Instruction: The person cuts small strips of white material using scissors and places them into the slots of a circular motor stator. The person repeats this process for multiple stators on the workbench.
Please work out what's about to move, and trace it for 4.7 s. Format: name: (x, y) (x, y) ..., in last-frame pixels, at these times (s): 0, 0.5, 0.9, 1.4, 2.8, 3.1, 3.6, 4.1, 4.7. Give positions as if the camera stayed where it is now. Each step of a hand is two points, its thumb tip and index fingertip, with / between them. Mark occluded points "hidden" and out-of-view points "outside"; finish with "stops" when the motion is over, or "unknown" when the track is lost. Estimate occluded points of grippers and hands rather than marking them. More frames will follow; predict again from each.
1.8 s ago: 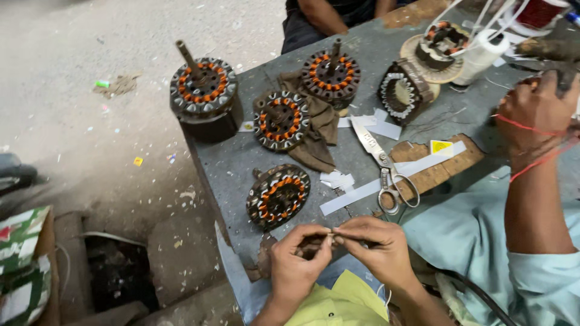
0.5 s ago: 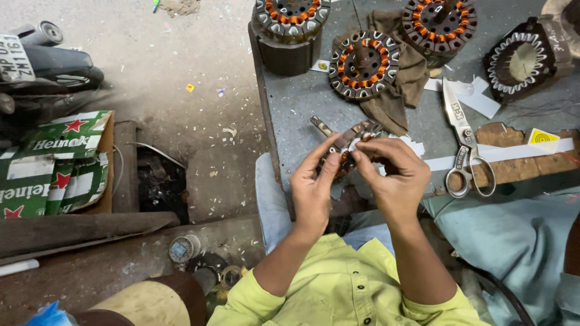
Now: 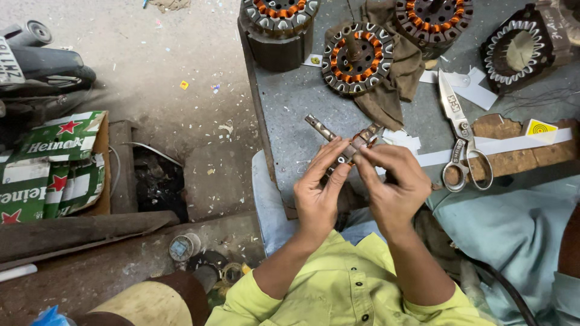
dark round stator with orange windings and shaft: (349, 152) (358, 169) (339, 144) stops
large metal scissors: (462, 130) (462, 130) (462, 130) (462, 130) (439, 216) (409, 201) (446, 184) (472, 125) (472, 125)
small white insulation piece: hidden hidden hidden (394, 138) (411, 169) (412, 164) (408, 171) (397, 193) (377, 199)
left hand: (348, 166)/(344, 143) (353, 181)/(345, 160) (312, 138)/(321, 122) (327, 136)/(323, 119) (407, 175)/(407, 157) (408, 168)/(409, 147) (404, 177)/(405, 161) (393, 187)/(397, 185) (373, 206)/(369, 200)
right hand: (357, 159)/(369, 147) (363, 179)/(400, 113) (430, 142)/(435, 127) (398, 140)/(401, 128) (450, 223)/(413, 225) (400, 231)/(396, 207) (414, 215)/(433, 180) (426, 191)/(437, 168) (382, 208)/(382, 195)

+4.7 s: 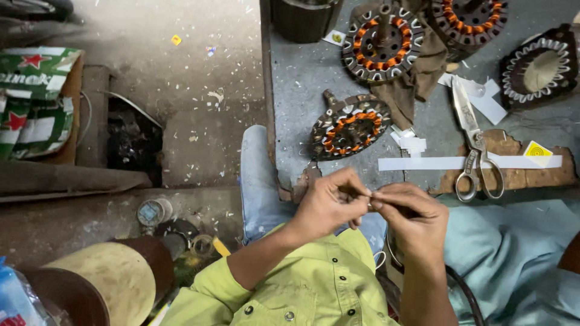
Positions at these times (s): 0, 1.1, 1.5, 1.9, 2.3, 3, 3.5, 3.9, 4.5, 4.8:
dark round stator with orange windings and shaft: (350, 127) (346, 119) (350, 121) (352, 119) (351, 117) (352, 116) (354, 116) (351, 116) (348, 127) (355, 162)
small white insulation piece: (372, 196) (336, 105) (341, 106) (348, 103) (350, 101) (345, 100) (352, 99) (349, 99) hidden hidden
left hand: (368, 202)/(365, 196) (325, 116)/(335, 103) (330, 113)/(342, 101) (337, 108)/(350, 95) (340, 107)/(353, 95) (338, 107)/(350, 95) (339, 107)/(350, 92) (338, 105)/(345, 93) (343, 136)/(346, 112) (355, 174)/(362, 148)
right hand: (376, 205)/(379, 192) (342, 115)/(348, 107) (350, 110)/(356, 104) (359, 108)/(373, 98) (358, 104)/(365, 98) (358, 110)/(363, 98) (363, 103)/(370, 96) (361, 100)/(368, 93) (353, 129)/(381, 96) (367, 163)/(381, 143)

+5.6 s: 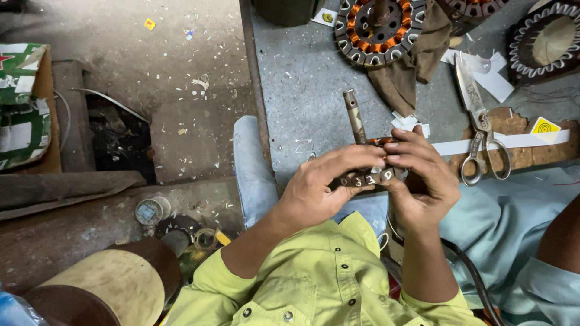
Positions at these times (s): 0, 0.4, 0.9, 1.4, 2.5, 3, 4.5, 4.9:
dark round stator with orange windings and shaft: (367, 174) (368, 170) (363, 158) (352, 131) (351, 124) stops
large metal scissors: (480, 120) (480, 120) (480, 120) (480, 120) (480, 120) (484, 126) (408, 186) (477, 131)
small white insulation piece: hidden hidden hidden (421, 139) (376, 185) (399, 183) (425, 157) (412, 173)
left hand: (366, 186)/(376, 156) (370, 182)/(377, 153) (359, 172)/(361, 140) (328, 126)/(324, 102) (373, 182)/(378, 169) (390, 185)/(396, 172) (422, 167)/(425, 142) (406, 174)/(409, 166)
right hand: (379, 175)/(392, 156) (379, 172)/(392, 150) (381, 162)/(397, 135) (423, 147)/(433, 137) (454, 178)/(468, 163) (478, 169)/(501, 135) (379, 223)/(403, 182) (451, 162)/(491, 126)

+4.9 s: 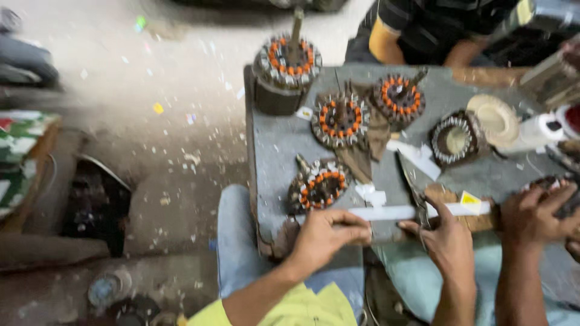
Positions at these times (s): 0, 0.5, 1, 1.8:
large metal scissors: (420, 205) (415, 194) stops
small white insulation piece: (370, 231) (363, 231) (340, 243) (352, 233)
left hand: (364, 231)/(367, 225) (355, 231)/(359, 228) (336, 245)/(337, 237) (294, 217)/(291, 210)
right hand: (404, 229)/(429, 201) (366, 241)/(371, 230) (349, 253)/(348, 242) (355, 240)/(361, 228)

